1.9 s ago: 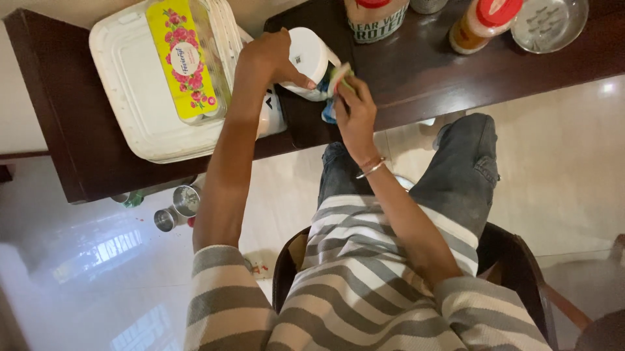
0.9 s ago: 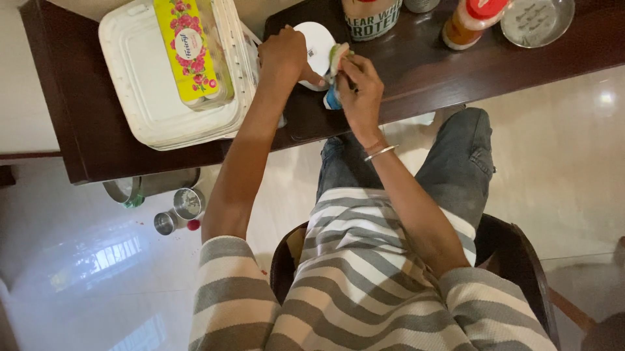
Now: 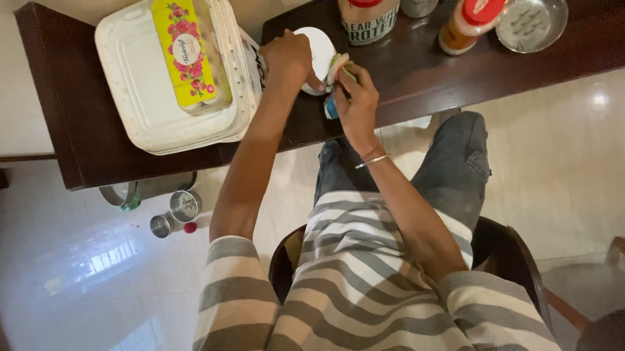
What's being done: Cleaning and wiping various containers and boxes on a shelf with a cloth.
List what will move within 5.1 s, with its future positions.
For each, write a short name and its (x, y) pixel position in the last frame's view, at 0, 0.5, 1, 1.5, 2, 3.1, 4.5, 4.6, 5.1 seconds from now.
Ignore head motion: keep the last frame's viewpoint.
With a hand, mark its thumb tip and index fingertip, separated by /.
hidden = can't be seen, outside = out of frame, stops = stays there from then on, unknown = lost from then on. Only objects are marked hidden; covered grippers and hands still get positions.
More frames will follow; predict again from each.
multicolored striped cloth: (336, 83) (335, 89) (336, 94) (331, 92) (331, 100) (335, 91) (339, 99) (334, 102) (335, 108)
left hand: (312, 90)/(291, 49) (318, 95)/(290, 53) (328, 91)/(293, 64) (295, 94)/(314, 22) (312, 106)/(303, 28) (313, 110)/(299, 35) (322, 107)/(292, 37) (323, 105)/(291, 36) (326, 98)/(296, 60)
right hand: (339, 84)/(339, 68) (338, 86)/(338, 73) (345, 90)/(346, 76) (334, 88)/(339, 76) (339, 96)/(341, 88) (339, 90)/(341, 82) (339, 101)/(341, 90) (335, 102)/(336, 93) (344, 97)/(346, 87)

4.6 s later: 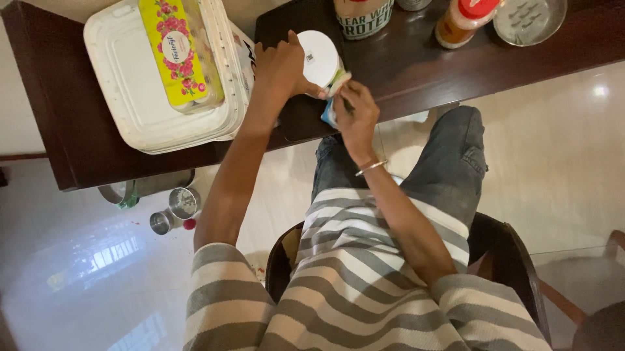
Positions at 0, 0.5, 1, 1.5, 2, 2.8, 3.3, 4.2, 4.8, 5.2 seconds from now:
small jar with white lid: (318, 61) (318, 59) (318, 59) (319, 59) (316, 58) (316, 58) (315, 56) (317, 58) (315, 57) (319, 47)
multicolored striped cloth: (335, 97) (336, 103) (339, 91) (346, 51) (340, 92) (343, 82) (340, 81) (368, 82) (349, 83) (327, 109)
left hand: (324, 100)/(289, 30) (326, 93)/(296, 54) (326, 95)/(303, 63) (326, 96)/(300, 66) (331, 91)/(299, 61) (331, 93)/(296, 66) (332, 90)/(297, 66) (333, 88)/(300, 60) (332, 83)/(298, 61) (346, 68)/(303, 56)
right hand: (335, 97)/(336, 88) (345, 91)/(347, 82) (350, 82)/(351, 71) (346, 33)/(346, 18) (340, 97)/(340, 88) (344, 92)/(344, 80) (341, 90)/(343, 78) (374, 65)/(378, 54) (349, 76)/(352, 64) (328, 103)/(329, 96)

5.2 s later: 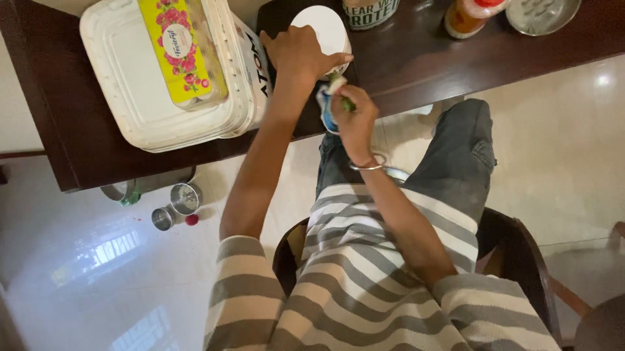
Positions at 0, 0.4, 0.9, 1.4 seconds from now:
small jar with white lid: (322, 40) (322, 43) (318, 62) (318, 64)
multicolored striped cloth: (331, 103) (348, 92) (347, 83) (344, 93)
left hand: (350, 61)/(306, 49) (300, 79)/outside (326, 97)/(312, 23) (327, 99)/(309, 26)
right hand: (332, 97)/(333, 90) (359, 76)/(363, 68) (351, 76)/(353, 63) (349, 85)/(350, 74)

